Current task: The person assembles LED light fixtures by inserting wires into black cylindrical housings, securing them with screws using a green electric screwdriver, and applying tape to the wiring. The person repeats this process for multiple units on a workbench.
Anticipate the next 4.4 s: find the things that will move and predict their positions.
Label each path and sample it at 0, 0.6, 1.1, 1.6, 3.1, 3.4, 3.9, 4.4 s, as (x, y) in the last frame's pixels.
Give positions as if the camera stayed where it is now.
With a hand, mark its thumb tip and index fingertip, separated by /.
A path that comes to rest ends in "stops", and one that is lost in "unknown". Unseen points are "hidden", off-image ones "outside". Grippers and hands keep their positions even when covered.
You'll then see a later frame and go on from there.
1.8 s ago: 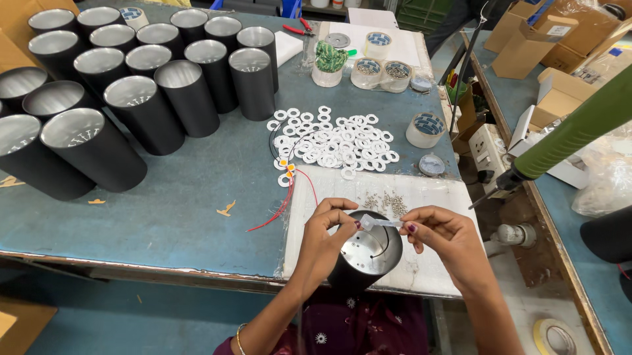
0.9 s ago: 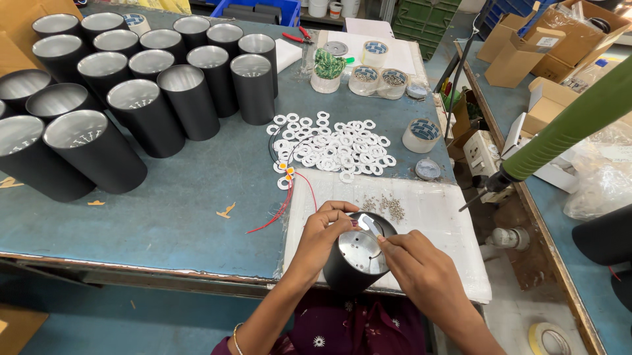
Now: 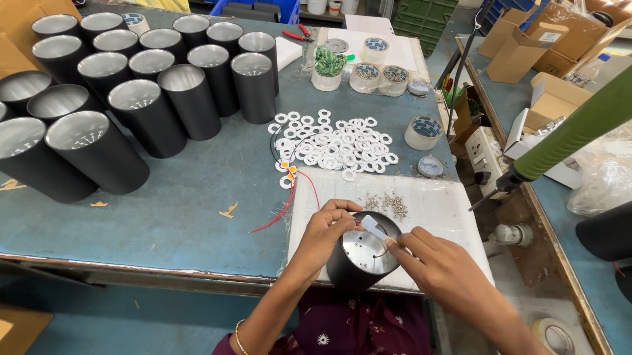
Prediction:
LED chip with red and black wires: (367, 223) (369, 222) (371, 225) (370, 227) (372, 235) (371, 233) (374, 232) (367, 251)
small plastic paste spatula: (379, 233) (387, 228) (438, 176) (430, 166) (430, 177) stops
left hand: (352, 224)/(362, 231) (354, 224)/(359, 233) (357, 231)/(361, 230) (356, 235)/(361, 228) (345, 239)/(344, 237) (346, 235)/(345, 235) (354, 241)/(353, 238) (342, 256)/(341, 256)
right hand: (412, 267)/(389, 239) (412, 246)/(407, 234) (441, 183)/(441, 177) (429, 170)/(426, 164) (389, 240)/(390, 235) (389, 238)/(390, 234) (389, 234)/(388, 233) (382, 253)/(380, 247)

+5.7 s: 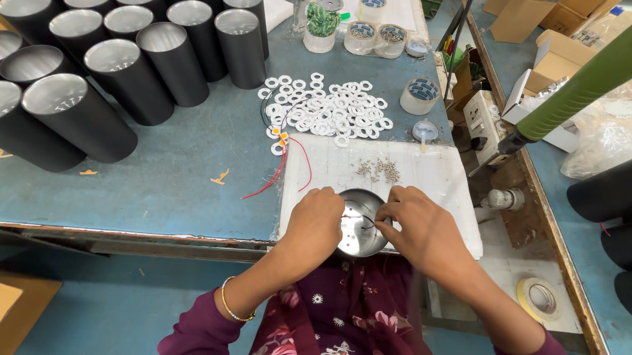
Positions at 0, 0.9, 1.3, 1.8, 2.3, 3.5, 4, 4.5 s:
LED chip with red and black wires: (354, 218) (361, 219) (359, 223) (357, 222) (356, 223) (355, 231) hidden hidden
left hand: (330, 222)/(332, 220) (343, 214)/(347, 203) (335, 214)/(337, 212) (334, 220)/(337, 212) (337, 214)/(340, 210) (348, 217)/(351, 212) (355, 222)/(355, 211) (349, 217)/(353, 212)
right hand: (377, 226)/(381, 222) (373, 229)/(371, 223) (372, 230)/(371, 224) (371, 223)/(370, 218) (371, 226)/(369, 221) (370, 231)/(365, 227) (371, 224)/(370, 218) (365, 219)/(367, 213)

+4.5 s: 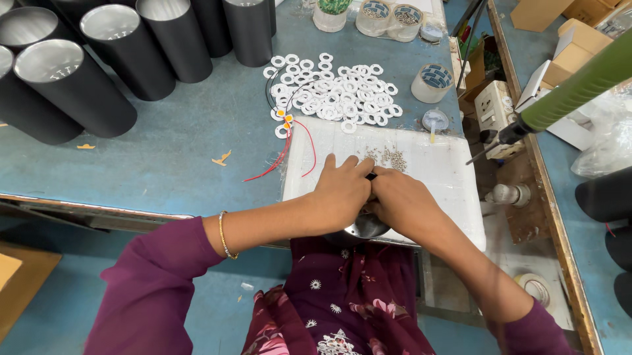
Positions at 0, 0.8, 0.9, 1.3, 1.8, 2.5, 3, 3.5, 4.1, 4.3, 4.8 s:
white plastic ring: (349, 126) (349, 126) (349, 126) (349, 126) (349, 126) (349, 126) (349, 126) (349, 126) (349, 126) (349, 126) (335, 154)
left hand: (353, 206)/(357, 200) (348, 214)/(351, 203) (348, 213)/(353, 201) (342, 221)/(348, 210) (345, 222)/(347, 209) (358, 208)/(360, 204) (347, 256)/(347, 180) (345, 257)/(351, 187) stops
right hand: (369, 208)/(371, 202) (378, 208)/(380, 202) (373, 210)/(377, 202) (401, 257)/(378, 219) (394, 249)/(362, 215) (400, 253)/(364, 215) (406, 255)/(362, 210) (406, 269)/(360, 217) (398, 166)/(384, 158) (348, 136)/(350, 117) (336, 151)/(338, 144)

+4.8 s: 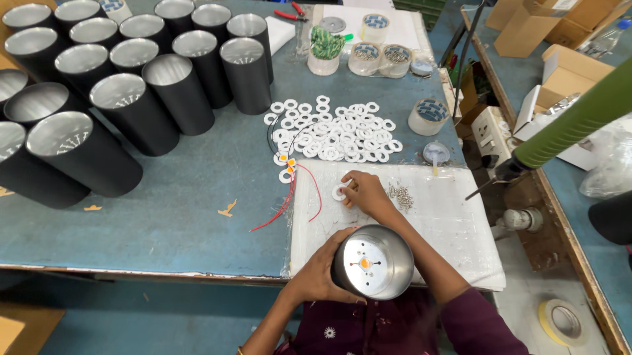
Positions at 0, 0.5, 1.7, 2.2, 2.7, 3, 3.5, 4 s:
white plastic ring: (340, 192) (354, 189) (363, 264) hidden hidden hidden hidden hidden
left hand: (361, 303)/(358, 228) (362, 304)/(359, 228) (358, 298)/(357, 221) (362, 261)/(372, 253) (357, 262)/(366, 253) (357, 263)/(366, 253) (358, 262)/(364, 254) (360, 265)/(367, 259)
right hand: (340, 190)/(342, 182) (348, 199)/(351, 179) (365, 303)/(364, 261) (361, 304)/(366, 249) (359, 304)/(367, 246) (360, 304)/(367, 247) (362, 306)/(369, 244) (363, 307)/(367, 253)

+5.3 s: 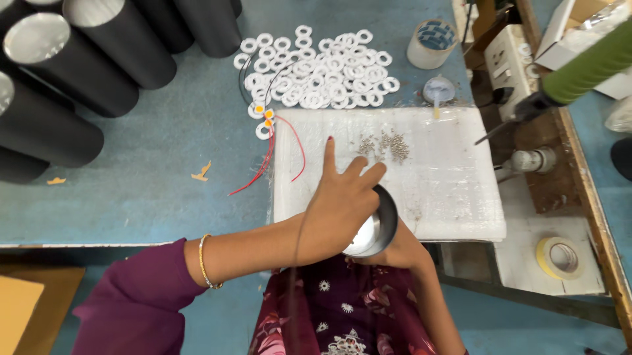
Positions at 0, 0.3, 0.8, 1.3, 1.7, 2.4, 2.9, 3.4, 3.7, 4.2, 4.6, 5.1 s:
green electric screwdriver: (582, 72) (582, 72) (582, 72) (582, 72) (582, 72) outside outside outside outside (527, 261) (477, 243) (472, 234)
small silver screw: hidden hidden hidden hidden hidden (444, 151) (471, 156) (475, 155) (457, 186) (367, 239) hidden hidden
left hand: (355, 219)/(361, 209) (350, 215)/(356, 208) (345, 212)/(351, 210) (348, 213)/(352, 212) (349, 214)/(351, 213) (348, 217)/(353, 213) (350, 214)/(352, 212) (350, 212)/(354, 209) (354, 209)/(361, 208) (365, 220)/(371, 208) (368, 222)/(374, 212) (372, 223)/(375, 215)
right hand: (355, 261)/(356, 197) (401, 180)/(391, 164) (392, 162)/(394, 158) (399, 164)/(395, 157) (406, 155)/(404, 153) (448, 144)/(445, 143) (469, 152)/(478, 155) (542, 116)/(579, 76) outside (628, 251)/(628, 215) (521, 232)/(527, 203) (517, 224)/(521, 195)

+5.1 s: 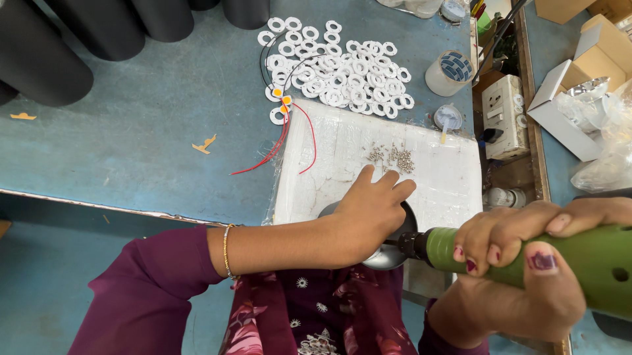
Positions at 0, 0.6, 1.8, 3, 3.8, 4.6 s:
black cylindrical housing: (371, 235) (372, 234) (356, 216) (374, 209) stops
green electric screwdriver: (535, 259) (528, 259) outside (630, 152) outside outside
small silver screw: hidden hidden hidden hidden (423, 269) (436, 286)
left hand: (375, 230)/(379, 223) (376, 230)/(378, 224) (355, 204)/(360, 203) (393, 169)/(415, 167) (418, 276)/(426, 263) (412, 289)/(409, 249)
right hand: (548, 256)/(550, 231) (519, 237)/(542, 214) outside (579, 143)/(588, 141) outside outside

